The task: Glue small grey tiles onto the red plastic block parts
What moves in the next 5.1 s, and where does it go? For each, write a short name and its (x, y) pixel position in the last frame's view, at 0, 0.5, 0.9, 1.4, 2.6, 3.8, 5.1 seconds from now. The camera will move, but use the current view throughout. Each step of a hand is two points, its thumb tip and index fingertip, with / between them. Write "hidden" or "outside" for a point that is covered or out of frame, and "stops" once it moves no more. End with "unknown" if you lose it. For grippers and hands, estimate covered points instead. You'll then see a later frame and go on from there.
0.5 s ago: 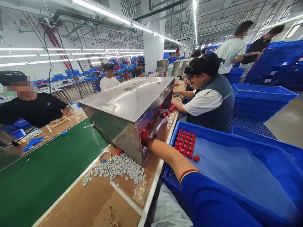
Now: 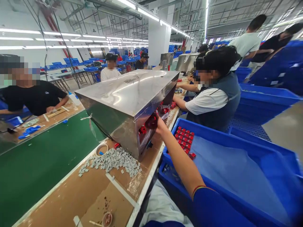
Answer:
handful of red plastic blocks: hidden (159, 174) (78, 198) (78, 194) stops
red plastic block: hidden hidden hidden (63, 226) outside outside outside
thin wooden glue stick: hidden hidden hidden outside (106, 220) outside (114, 215)

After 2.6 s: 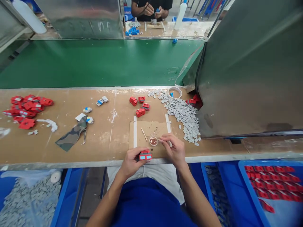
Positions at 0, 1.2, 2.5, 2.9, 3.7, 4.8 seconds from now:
red plastic block: (145, 155) (149, 156) (145, 156) (146, 156) (146, 161) (145, 162)
thin wooden glue stick: (158, 139) (155, 153) (158, 141) stops
small grey tile: hidden hidden hidden hidden (163, 152) (149, 161)
left hand: (150, 159)/(149, 150) (151, 157)/(151, 152) (149, 160)/(146, 154) (149, 160)/(148, 153) (146, 164)/(148, 154) (148, 167)/(149, 156)
right hand: (161, 139)/(160, 141) (156, 153)/(159, 159) (176, 121)/(171, 119) (180, 126)/(177, 126) (163, 150)/(162, 151) (152, 164)/(148, 164)

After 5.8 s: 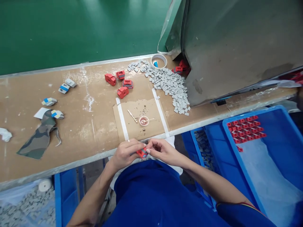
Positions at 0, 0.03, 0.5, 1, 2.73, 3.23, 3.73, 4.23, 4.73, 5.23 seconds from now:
red plastic block: (143, 153) (143, 152) (146, 146) (147, 146) (243, 108) (244, 102) (244, 97) stops
red plastic block: (123, 92) (123, 92) (123, 92) (123, 92) (123, 92) (114, 94) (118, 128) (124, 132) (131, 136) (135, 136)
thin wooden glue stick: (148, 120) (148, 120) (148, 120) (148, 120) (148, 120) (148, 120) (148, 120) (147, 122) (148, 119) (145, 130)
small grey tile: (146, 151) (146, 151) (147, 145) (148, 145) hidden hidden hidden hidden hidden hidden
left hand: (144, 154)/(148, 149) (144, 153)/(148, 149) (143, 153)/(143, 147) (141, 150)/(143, 149) (127, 99)/(126, 90) (116, 97)/(112, 100) (119, 130)/(116, 122) (117, 135)/(124, 124) (136, 139)/(132, 129) (137, 138)/(135, 135)
right hand: (145, 151)/(149, 154) (145, 150)/(148, 152) (146, 152)/(142, 141) (146, 151)/(141, 142) (244, 111)/(237, 114) unknown

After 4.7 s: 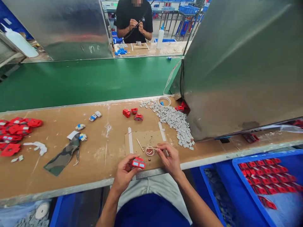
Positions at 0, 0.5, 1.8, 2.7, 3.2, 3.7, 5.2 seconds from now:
red plastic block: (138, 163) (142, 164) (142, 164) (140, 164) (141, 166) (139, 173) (138, 173)
thin wooden glue stick: (154, 149) (151, 160) (156, 151) stops
small grey tile: hidden hidden hidden hidden (171, 134) (146, 170) (141, 170)
left hand: (142, 167)/(139, 157) (143, 166)/(142, 163) (143, 166)/(142, 162) (143, 166)/(141, 162) (143, 169)/(143, 161) (141, 177)/(142, 165) (139, 175)/(139, 166)
right hand: (157, 148)/(157, 151) (157, 157)/(157, 162) (161, 151)/(160, 154) (171, 129)/(170, 131) (173, 136)/(171, 138) (145, 170)/(145, 172) (142, 169)/(145, 177)

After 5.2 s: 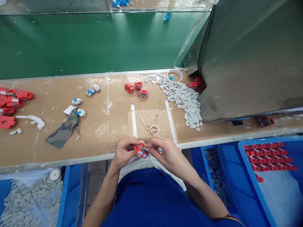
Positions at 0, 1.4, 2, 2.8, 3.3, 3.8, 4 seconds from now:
red plastic block: (141, 151) (144, 152) (144, 156) (144, 159) (148, 152) (153, 154) (154, 158)
small grey tile: (144, 148) (148, 150) (149, 154) (148, 157) (150, 151) (153, 154) (155, 158)
left hand: (142, 153)/(142, 144) (146, 154)/(147, 146) (146, 158)/(148, 151) (145, 159)/(149, 153) (145, 160)/(144, 151) (147, 157)/(149, 155) (148, 160)/(150, 159)
right hand: (146, 147)/(149, 155) (148, 150)/(148, 153) (147, 155)/(149, 159) (146, 156)/(150, 159) (149, 158)/(148, 144) (153, 159)/(148, 149) (153, 161)/(147, 154)

